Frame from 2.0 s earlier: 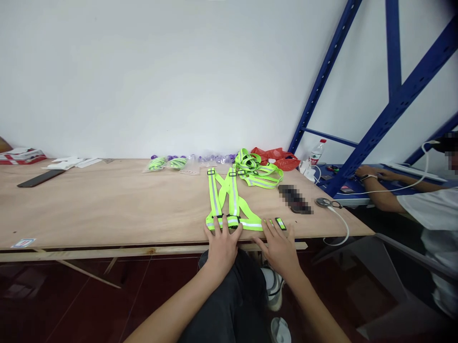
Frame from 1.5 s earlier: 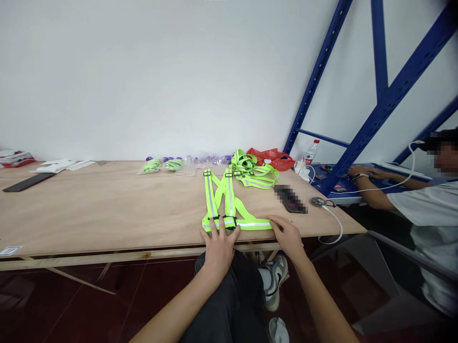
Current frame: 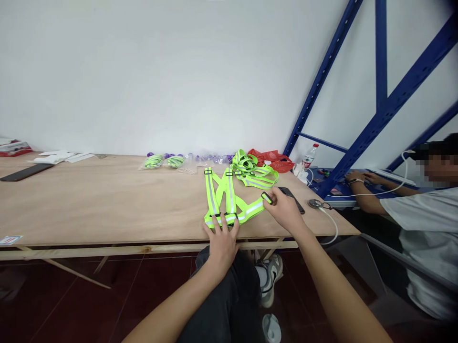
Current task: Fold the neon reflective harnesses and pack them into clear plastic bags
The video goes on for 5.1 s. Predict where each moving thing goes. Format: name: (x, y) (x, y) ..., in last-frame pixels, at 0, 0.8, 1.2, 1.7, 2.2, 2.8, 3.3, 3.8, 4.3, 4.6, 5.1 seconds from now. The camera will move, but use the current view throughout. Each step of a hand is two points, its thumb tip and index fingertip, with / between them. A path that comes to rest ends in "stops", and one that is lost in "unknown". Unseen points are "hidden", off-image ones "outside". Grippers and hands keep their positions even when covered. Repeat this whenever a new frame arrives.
neon green reflective harness: (230, 204) (220, 195) stops
left hand: (238, 244)/(237, 219) (229, 230)/(230, 216) (234, 242)/(230, 225) (221, 238)/(233, 229) (228, 230)/(232, 225) (221, 217)/(225, 214) (228, 223)/(231, 224) (225, 221)/(227, 213) (219, 213)/(219, 212) (219, 216)/(217, 211) (219, 223)/(219, 223)
right hand: (265, 200)/(268, 200) (207, 222)/(202, 224) (210, 225)/(209, 224) (215, 219)/(210, 219) (221, 213)/(219, 210) (231, 204)/(230, 199) (238, 199)/(237, 194) (220, 211)/(220, 204) (222, 209)/(220, 204) (220, 212)/(216, 210) (228, 211)/(223, 212)

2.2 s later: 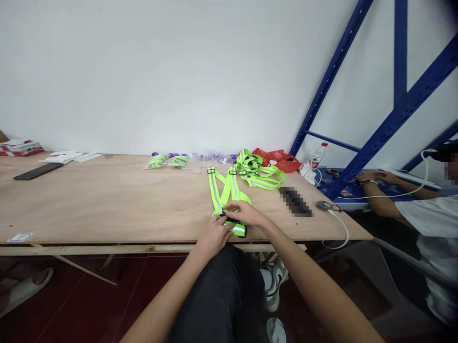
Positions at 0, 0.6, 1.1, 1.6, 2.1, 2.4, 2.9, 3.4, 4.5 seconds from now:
left hand: (232, 231)/(236, 226) (225, 218)/(229, 215) (232, 225)/(235, 226) (229, 222)/(231, 214) (223, 214)/(223, 213) (223, 217)/(221, 212) (223, 224)/(223, 225) (222, 224)/(222, 224) (219, 232)/(223, 228)
right hand: (226, 214)/(223, 211) (236, 204)/(235, 200) (243, 200)/(242, 195) (224, 212)/(224, 205) (226, 210)/(224, 205) (224, 213)/(220, 211) (233, 212)/(228, 213) (245, 223)/(241, 210) (241, 234)/(240, 225)

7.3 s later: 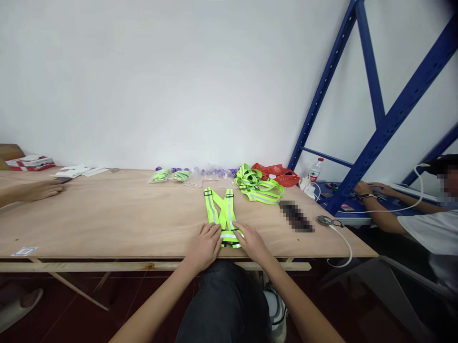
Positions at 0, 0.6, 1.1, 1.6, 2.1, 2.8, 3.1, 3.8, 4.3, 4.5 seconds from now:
left hand: (223, 239)/(225, 230) (229, 259)/(226, 234) (223, 255)/(226, 244) (223, 253)/(225, 249) (225, 236)/(224, 240) (220, 220)/(219, 219) (221, 219)/(224, 220) (224, 223)/(225, 221) stops
right hand: (235, 231)/(230, 223) (233, 254)/(231, 231) (239, 256)/(230, 240) (238, 254)/(230, 241) (236, 239)/(235, 236) (238, 227)/(236, 220) (238, 227)/(235, 222) (238, 228)/(232, 224) (235, 234)/(233, 223) (235, 234)/(233, 223)

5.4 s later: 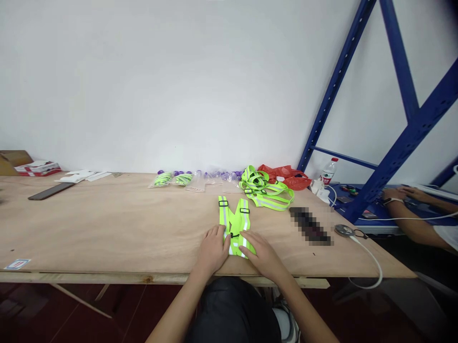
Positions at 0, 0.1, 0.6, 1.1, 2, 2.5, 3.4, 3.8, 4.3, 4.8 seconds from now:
neon green reflective harness: (235, 227) (236, 227) (235, 227) (236, 227) (236, 228) (242, 234) (240, 234) (241, 238) (241, 240) (241, 242)
left hand: (229, 234)/(229, 228) (229, 234)/(229, 230) (228, 234)/(229, 229) (228, 235)/(229, 230) (229, 239)/(230, 241) (233, 251)/(238, 243) (237, 261)/(235, 243) (237, 262)/(234, 246) stops
right hand: (240, 246)/(238, 233) (241, 246)/(237, 233) (241, 247)/(238, 234) (240, 247)/(237, 233) (242, 248)/(240, 243) (239, 250)/(236, 246) (244, 248)/(247, 249) (251, 267)/(247, 252) (251, 274)/(246, 256) (254, 270)/(249, 255)

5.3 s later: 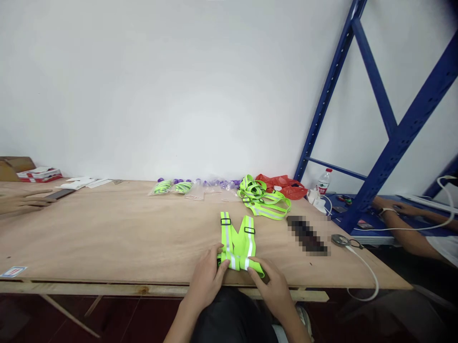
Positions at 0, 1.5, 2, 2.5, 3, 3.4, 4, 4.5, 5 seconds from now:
left hand: (227, 259)/(225, 247) (227, 243)/(227, 232) (231, 247)/(228, 233) (227, 244)/(226, 238) (227, 259)/(227, 241) (225, 257)/(228, 241) (225, 257)/(227, 240) (227, 255)/(228, 241) (227, 253)/(227, 241)
right hand: (250, 267)/(248, 259) (240, 243)/(240, 228) (235, 252)/(239, 232) (234, 252)/(237, 232) (232, 254)/(232, 234) (233, 255)/(232, 235) (233, 260)/(233, 236) (236, 259)/(234, 243) (243, 259)/(236, 242)

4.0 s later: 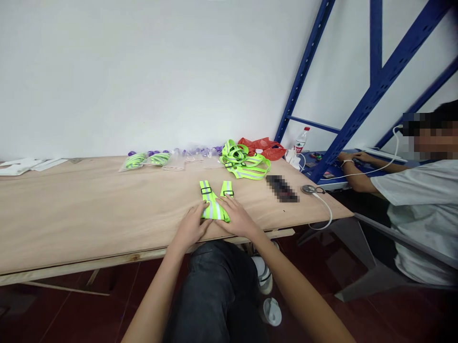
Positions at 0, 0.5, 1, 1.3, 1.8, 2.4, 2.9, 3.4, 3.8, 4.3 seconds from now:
left hand: (210, 218)/(211, 204) (211, 217)/(211, 205) (211, 215)/(211, 205) (211, 213)/(211, 205) (212, 208)/(212, 209) (210, 194)/(206, 197) (211, 194)/(203, 189) (214, 196)/(213, 197) (217, 212)/(216, 200) (217, 211)/(218, 199)
right hand: (217, 220)/(216, 200) (220, 218)/(217, 205) (226, 217)/(220, 204) (223, 214)/(220, 205) (222, 205)/(225, 209) (221, 191)/(223, 196) (221, 189)/(225, 186) (223, 188)/(226, 194) (221, 189)/(223, 193) (228, 195)/(220, 187)

